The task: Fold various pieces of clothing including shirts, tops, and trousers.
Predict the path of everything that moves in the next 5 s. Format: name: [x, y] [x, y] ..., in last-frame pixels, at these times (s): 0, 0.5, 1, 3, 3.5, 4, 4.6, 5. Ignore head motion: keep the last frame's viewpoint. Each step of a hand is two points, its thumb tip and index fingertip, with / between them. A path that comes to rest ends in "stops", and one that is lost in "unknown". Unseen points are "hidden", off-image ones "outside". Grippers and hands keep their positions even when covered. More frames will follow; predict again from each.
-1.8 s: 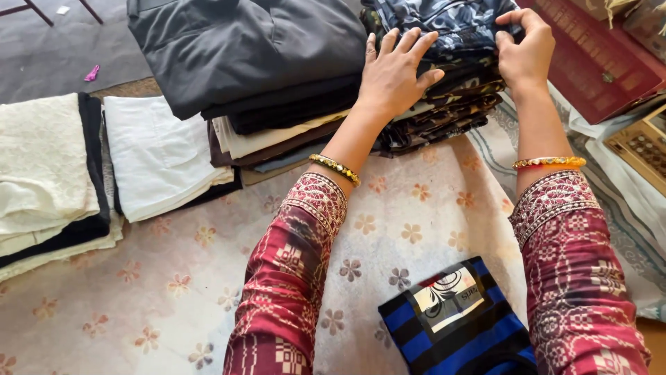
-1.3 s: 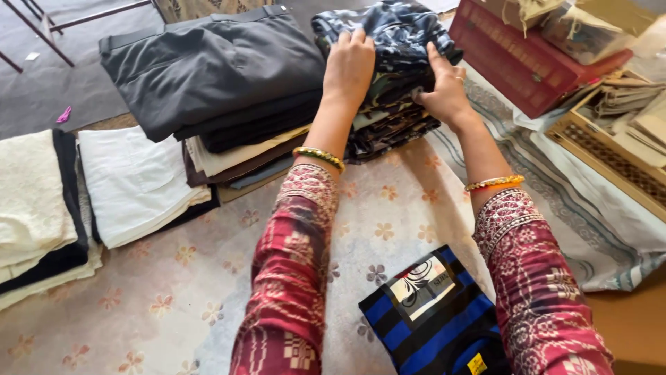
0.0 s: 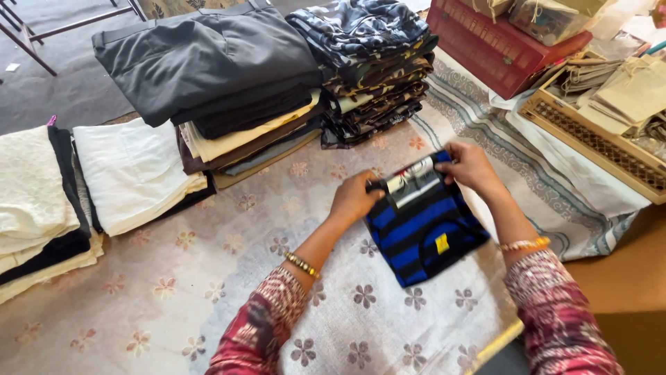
blue and black striped shirt: [425, 221] [404, 177] [400, 178] [383, 249] stops
left hand: [383, 195]/[375, 184] [395, 206]/[389, 178] [401, 269]/[407, 228] unknown
right hand: [437, 168]/[442, 162] [423, 151]/[426, 124] [431, 186]/[424, 164] [203, 335]/[191, 305] [199, 337]/[191, 286] [161, 357]/[142, 333] outside [267, 298]/[246, 290]

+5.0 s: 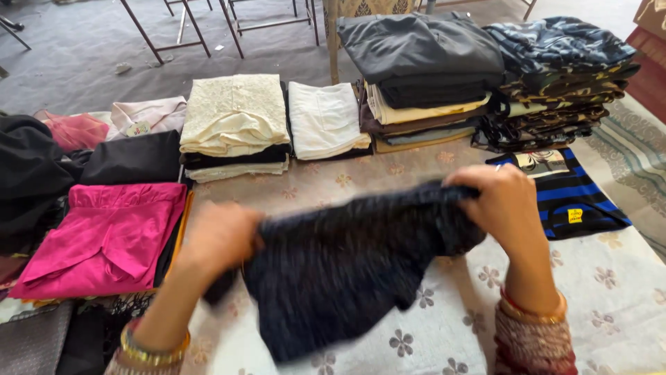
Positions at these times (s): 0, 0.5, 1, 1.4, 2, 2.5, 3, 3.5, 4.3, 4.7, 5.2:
navy leaf-print sleeveless top: [338, 266] [341, 197] [368, 259] [373, 241] [374, 230] [374, 253] [367, 259] [350, 262] [345, 244] stops
left hand: [257, 237]/[264, 223] [190, 218]/[189, 206] [135, 249]/[143, 221] [251, 210]/[245, 178] [245, 257]/[262, 249] [221, 307]/[226, 281] [221, 303]/[238, 286] [253, 226]/[244, 207] [333, 232]/[326, 203] stops
right hand: [456, 194]/[449, 181] [518, 188]/[505, 176] [582, 109]/[584, 99] [446, 149]/[451, 123] [412, 338]/[395, 311] [477, 374]/[449, 353] [466, 213]/[464, 202] [432, 160]/[438, 147] [379, 209]/[378, 185] [390, 233]/[387, 206] [487, 259]/[496, 231]

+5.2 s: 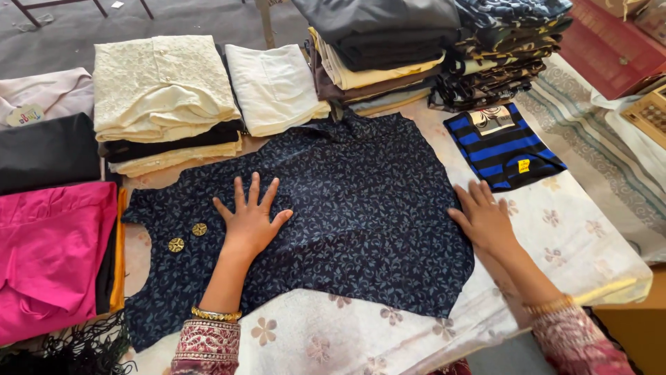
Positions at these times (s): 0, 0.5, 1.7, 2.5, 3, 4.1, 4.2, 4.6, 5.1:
navy leaf-print sleeveless top: [312, 221] [312, 219] [309, 223] [302, 206] [318, 271] [307, 260] [307, 258] [316, 263] [316, 263]
left hand: [292, 213]/[277, 181] [346, 317]/[368, 253] [297, 361]/[333, 319] [206, 291]/[232, 263] outside/[221, 322] [297, 237]/[292, 202] [296, 236]/[287, 201] [292, 237]/[279, 199] [243, 223]/[229, 198]
right hand: [445, 217]/[450, 189] [440, 293]/[427, 273] [473, 249]/[472, 221] [445, 228]/[431, 211] [482, 310]/[444, 275] [375, 128]/[373, 123] [370, 120]/[368, 105] [324, 212]/[313, 181] [401, 149]/[406, 133]

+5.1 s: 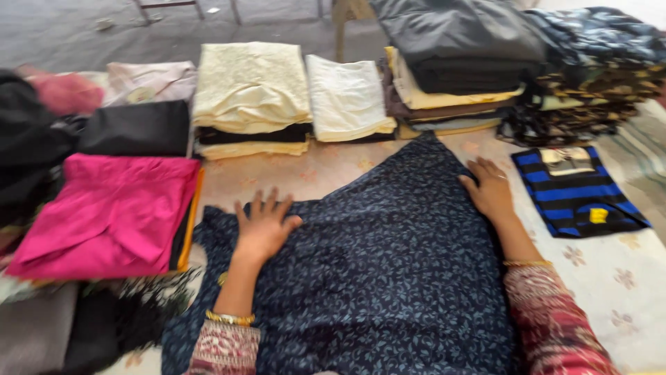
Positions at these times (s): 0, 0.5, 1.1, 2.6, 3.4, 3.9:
navy leaf-print sleeveless top: [359, 276] [366, 267] [366, 278] [374, 215] [360, 222] [360, 217]
left hand: [297, 220]/[288, 195] [232, 230]/[210, 212] [220, 245]/[203, 194] [209, 268]/[210, 249] [375, 265]/[374, 234] [368, 251]/[372, 229]
right hand: [462, 177]/[469, 161] [473, 196]/[484, 180] [479, 194]/[488, 172] [548, 259]/[546, 249] [475, 217]/[473, 201] [495, 187]/[500, 186]

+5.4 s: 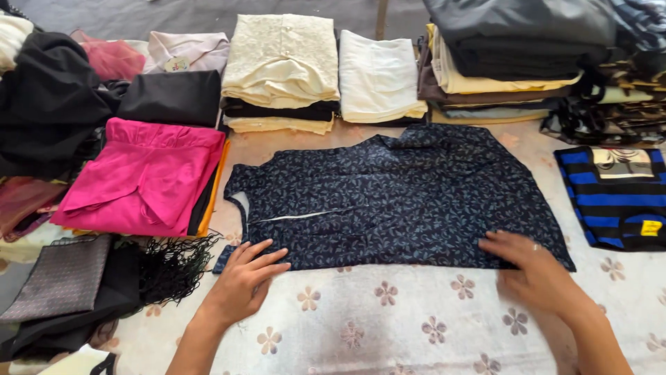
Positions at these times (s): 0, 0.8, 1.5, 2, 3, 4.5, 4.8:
navy leaf-print sleeveless top: [390, 206] [382, 235] [367, 229] [365, 227] [366, 231] [382, 229] [380, 223]
left hand: [271, 277]/[288, 259] [246, 307]/[274, 270] [439, 315]/[461, 277] [440, 320]/[454, 274] [303, 187]/[291, 179] [294, 197]/[286, 183] [372, 223]/[392, 209]
right hand: [504, 268]/[488, 237] [522, 319]/[506, 277] [510, 235]/[506, 231] [488, 296]/[487, 260] [466, 155]/[458, 144] [514, 185]/[524, 174] [500, 237]/[494, 221]

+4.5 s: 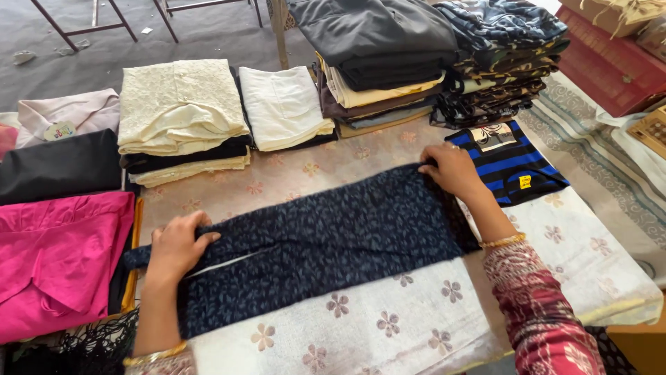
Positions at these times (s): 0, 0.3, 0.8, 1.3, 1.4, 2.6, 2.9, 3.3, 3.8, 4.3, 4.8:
navy leaf-print sleeveless top: [317, 245] [312, 241] [294, 252] [295, 250] [295, 250] [311, 236] [313, 236] [318, 235] [324, 237] stops
left hand: [220, 239]/[209, 226] [303, 243]/[318, 224] [383, 232]/[383, 228] [371, 232]/[376, 207] [374, 236]/[375, 210] [362, 232]/[373, 201] [383, 226]/[405, 203] [376, 221]/[399, 199] [387, 238]/[399, 212] [318, 230]/[308, 198] [173, 244]/[171, 228]
right hand: [419, 173]/[424, 162] [418, 222]/[410, 209] [430, 238]/[418, 221] [388, 212]/[379, 193] [376, 223]/[367, 199] [453, 195]/[443, 176] [445, 190]/[438, 184] [459, 191]/[453, 189] [396, 212]/[391, 185] [403, 199]/[402, 173] [323, 242]/[309, 227]

